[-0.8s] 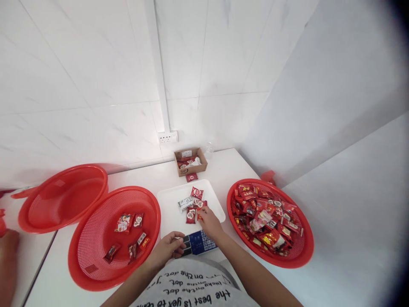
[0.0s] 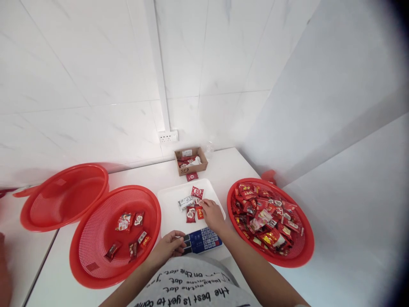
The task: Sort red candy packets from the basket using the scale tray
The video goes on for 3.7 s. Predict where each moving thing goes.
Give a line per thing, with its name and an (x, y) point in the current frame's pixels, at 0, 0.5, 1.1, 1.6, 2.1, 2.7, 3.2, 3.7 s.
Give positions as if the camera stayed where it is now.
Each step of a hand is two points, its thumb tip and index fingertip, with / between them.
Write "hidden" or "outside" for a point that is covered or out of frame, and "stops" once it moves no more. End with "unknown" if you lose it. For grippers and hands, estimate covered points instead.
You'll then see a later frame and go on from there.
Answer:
red and white candy packet: (199, 203) (200, 204) (201, 205) (201, 205) (204, 205) (205, 207) (206, 206) (200, 211)
left hand: (185, 239)/(184, 237) (186, 229)/(187, 217) (194, 218)/(193, 205) (193, 217)/(193, 204) (198, 211)/(195, 198) (205, 209)/(203, 197) (208, 205)/(204, 193) (203, 212)/(204, 199)
right hand: (204, 209)/(198, 203) (203, 209)/(199, 200) (199, 203)/(196, 193) (200, 205)/(197, 195) (216, 205)/(212, 197) (231, 225)/(227, 213) stops

